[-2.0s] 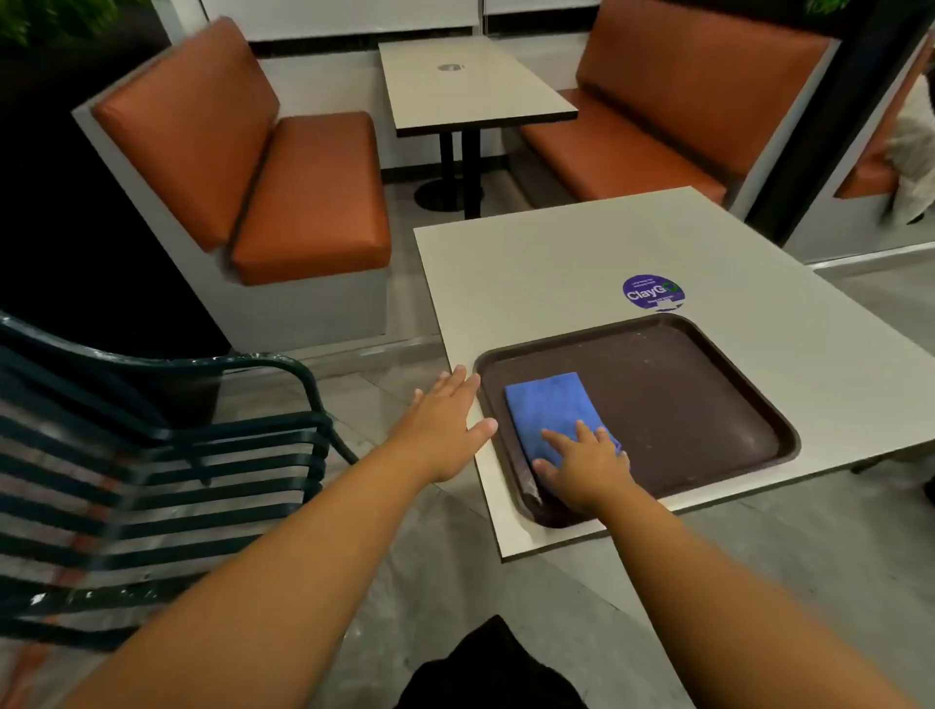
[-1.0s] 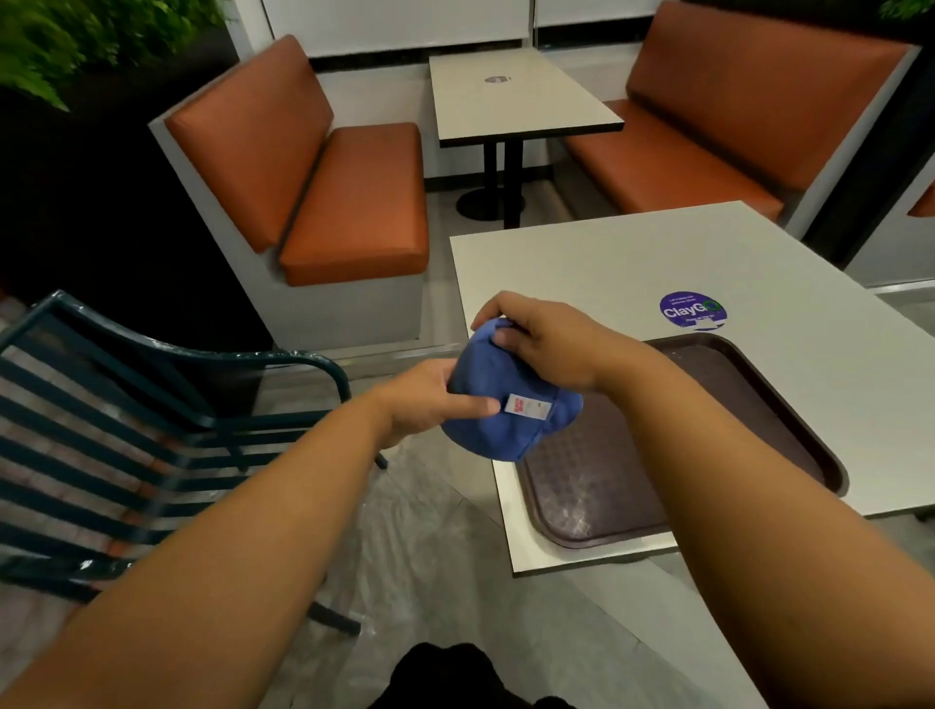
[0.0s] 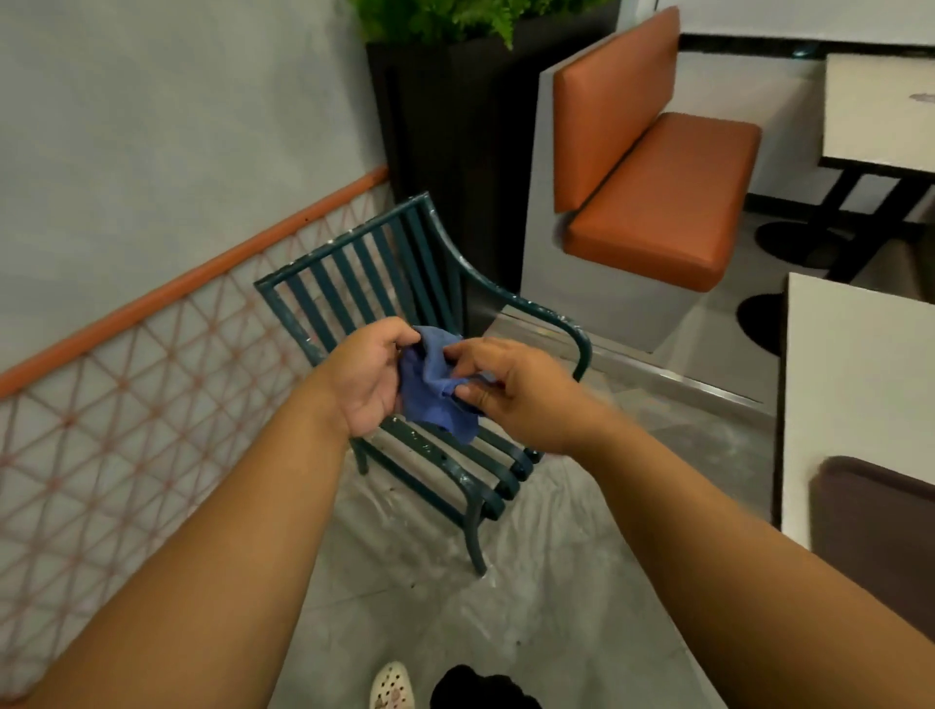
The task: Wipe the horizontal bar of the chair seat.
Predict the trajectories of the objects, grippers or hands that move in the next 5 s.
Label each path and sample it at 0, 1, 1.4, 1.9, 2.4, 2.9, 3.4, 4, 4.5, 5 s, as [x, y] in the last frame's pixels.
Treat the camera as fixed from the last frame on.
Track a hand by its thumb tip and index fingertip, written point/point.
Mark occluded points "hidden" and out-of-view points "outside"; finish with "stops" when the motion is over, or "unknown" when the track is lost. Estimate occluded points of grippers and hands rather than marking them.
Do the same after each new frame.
blue cloth: [435, 383] [409, 399] [483, 490] [466, 504] [469, 504] [478, 523] [469, 520] [469, 511] [463, 461] [453, 461]
left hand: [418, 338]/[462, 349] [392, 358]/[403, 334] [470, 412]/[479, 398] [442, 463]/[462, 450] [447, 456]/[450, 458] [447, 459]/[453, 457] [451, 459]/[457, 454] [448, 456]/[455, 454] [448, 462]/[452, 436] [439, 453]/[441, 432]
right hand: [457, 389]/[448, 380] [451, 366]/[396, 378] [494, 460]/[469, 465] [486, 475]/[486, 477] [481, 485]/[471, 484] [470, 489]/[467, 501] [487, 503]/[469, 506] [486, 491]/[478, 493] [455, 470]/[464, 450] [443, 470]/[456, 451]

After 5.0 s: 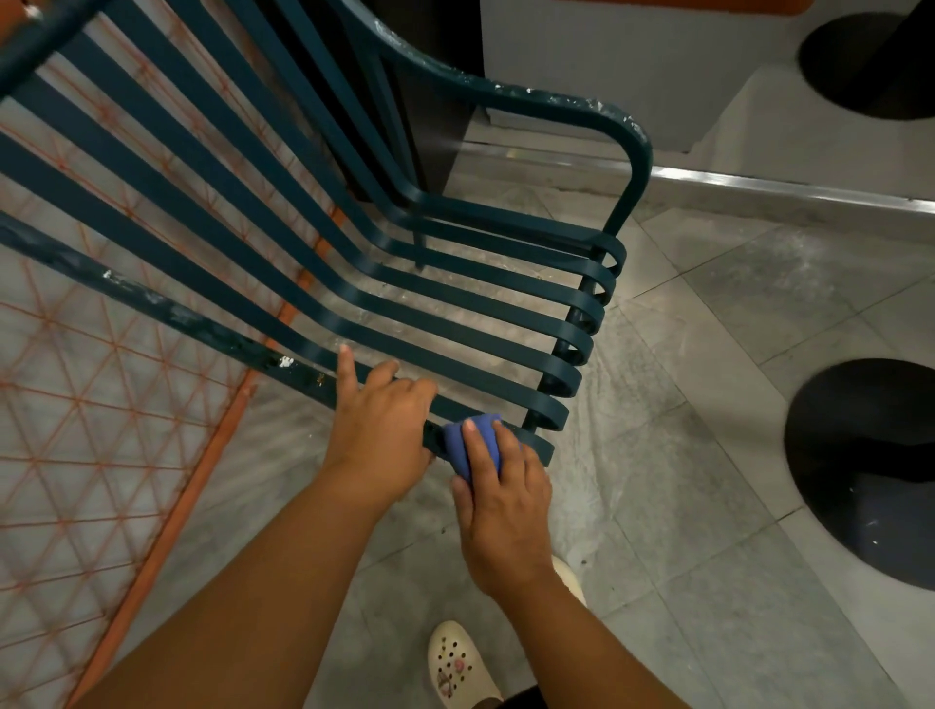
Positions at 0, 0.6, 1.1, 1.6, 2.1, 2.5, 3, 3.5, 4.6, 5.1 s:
blue cloth: [473, 444] [443, 412] [431, 403] [425, 412] [408, 407] [436, 452] [468, 449] [404, 406] [354, 392] [345, 392]
left hand: [442, 435]/[434, 392] [402, 452]/[364, 355] [343, 416]/[342, 404] [289, 389]/[328, 397] [283, 393]/[327, 397] [289, 392]/[329, 396] [276, 394]/[326, 400] [276, 392]/[327, 395] [253, 390]/[318, 395] [252, 388]/[318, 393]
right hand: [459, 469]/[472, 421] [444, 425]/[454, 381] [413, 447]/[408, 392] [419, 475]/[403, 414] [417, 466]/[398, 400] [409, 394]/[427, 429] [454, 455]/[454, 423] [393, 426]/[399, 396] [351, 393]/[362, 348] [330, 399]/[356, 378]

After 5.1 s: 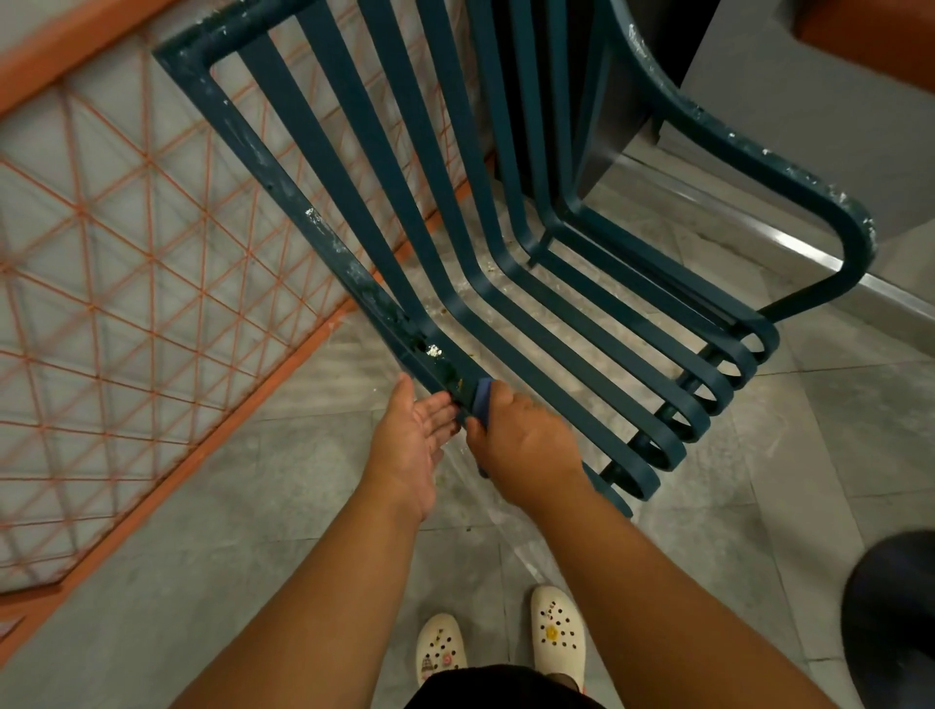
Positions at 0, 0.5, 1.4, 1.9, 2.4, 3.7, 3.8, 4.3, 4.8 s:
blue cloth: [482, 403] [498, 441] [461, 378] [458, 371] [451, 366] [512, 446] [487, 422] [434, 357] [440, 363]
left hand: [411, 376]/[455, 394] [404, 371]/[458, 391] [374, 378]/[414, 388] [366, 371]/[410, 379] [354, 357]/[399, 365] [352, 317]/[374, 330] [351, 318]/[371, 329] [340, 321]/[379, 329] [305, 323]/[367, 332]
right hand: [470, 408]/[493, 392] [474, 368]/[469, 422] [452, 407]/[468, 347] [471, 431]/[445, 366] [453, 425]/[421, 361] [460, 370]/[480, 436] [452, 347]/[458, 400] [422, 397]/[421, 343] [428, 383]/[452, 348]

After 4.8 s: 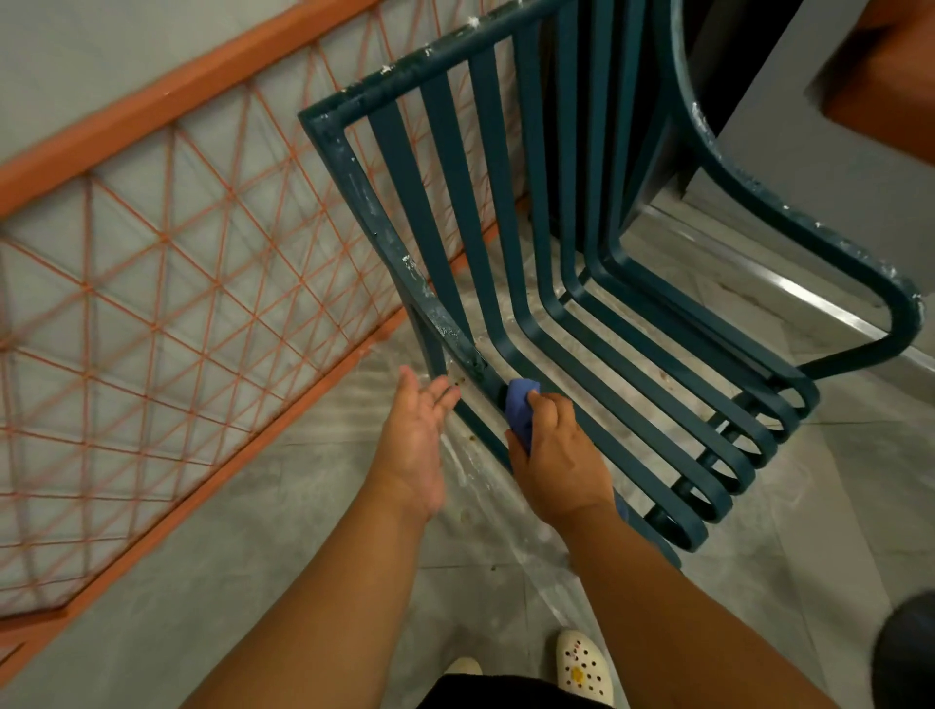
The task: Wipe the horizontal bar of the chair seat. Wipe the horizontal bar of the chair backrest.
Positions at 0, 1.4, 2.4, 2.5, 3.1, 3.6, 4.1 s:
blue cloth: [522, 409] [491, 385] [437, 319] [446, 312] [427, 298] [409, 268] [422, 291]
left hand: [409, 366]/[453, 375] [386, 300]/[424, 314] [375, 278]/[425, 298] [372, 277]/[427, 297] [358, 297]/[402, 330] [337, 294]/[381, 308] [333, 272]/[382, 281]
right hand: [511, 428]/[532, 394] [493, 457]/[460, 383] [437, 314]/[440, 281] [440, 338]/[455, 292] [420, 322]/[446, 272] [397, 294]/[428, 258] [411, 307]/[431, 278]

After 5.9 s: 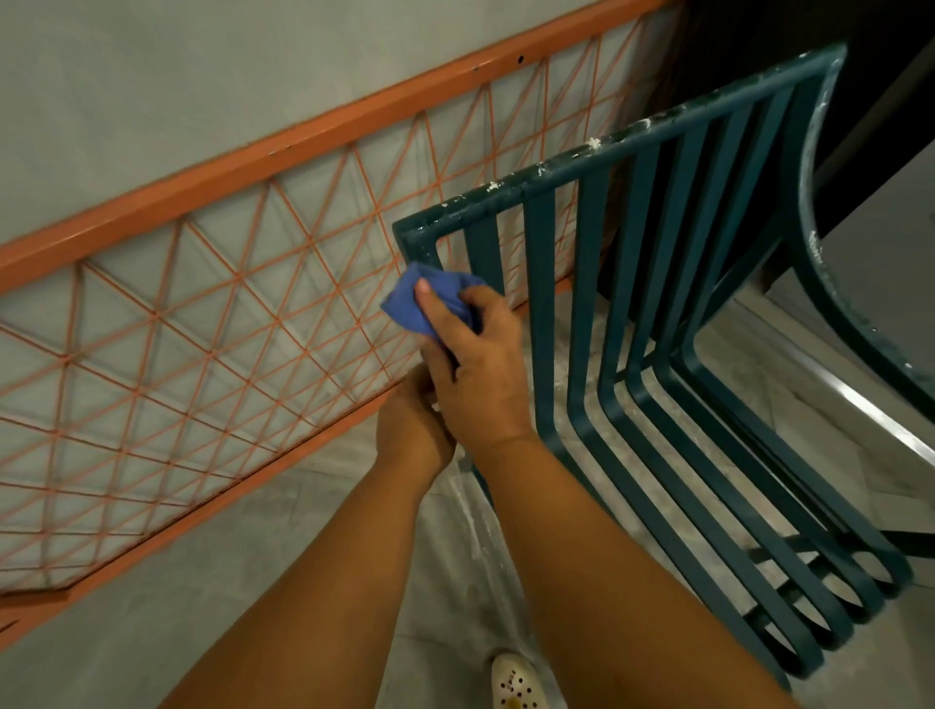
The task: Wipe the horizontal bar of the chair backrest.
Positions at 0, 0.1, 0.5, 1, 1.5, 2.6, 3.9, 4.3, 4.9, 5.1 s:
blue cloth: [431, 300] [442, 330] [431, 301] [428, 317] [408, 216] [420, 193] [475, 333] [470, 317] [511, 166] [508, 171]
right hand: [429, 331]/[427, 287] [443, 356]/[434, 319] [430, 325]/[421, 297] [444, 336]/[426, 306] [416, 256]/[395, 208] [445, 199]/[439, 180] [476, 346]/[464, 341] [477, 330]/[466, 326] [480, 197]/[500, 156] [477, 233]/[467, 171]

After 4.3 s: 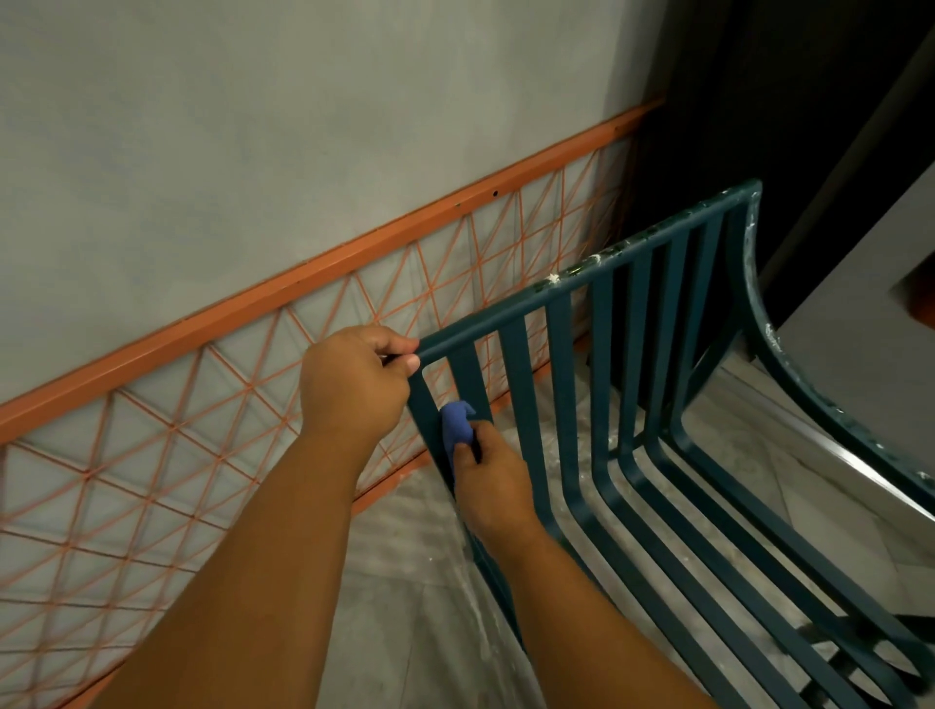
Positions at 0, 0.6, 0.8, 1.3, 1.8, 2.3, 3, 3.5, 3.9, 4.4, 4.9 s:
blue cloth: [457, 427] [480, 313] [482, 306] [534, 299] [513, 307] [465, 359] [462, 391] [502, 377] [545, 342] [564, 274] [605, 252]
left hand: [411, 352]/[415, 339] [414, 348]/[417, 342] [413, 346]/[414, 341] [415, 349]/[413, 344] [400, 349]/[408, 348] [402, 355]/[397, 353] [407, 349]/[407, 348] [411, 349]/[409, 345] [441, 337]/[430, 339] [475, 300]/[475, 313] [474, 299]/[480, 307]
right hand: [464, 439]/[454, 435] [455, 340]/[472, 303] [458, 358]/[447, 309] [438, 304]/[451, 319] [410, 316]/[421, 335] [433, 392]/[431, 345] [479, 366]/[495, 367] [546, 346]/[518, 341] [550, 321]/[573, 282] [512, 315]/[491, 283] [554, 267]/[538, 256]

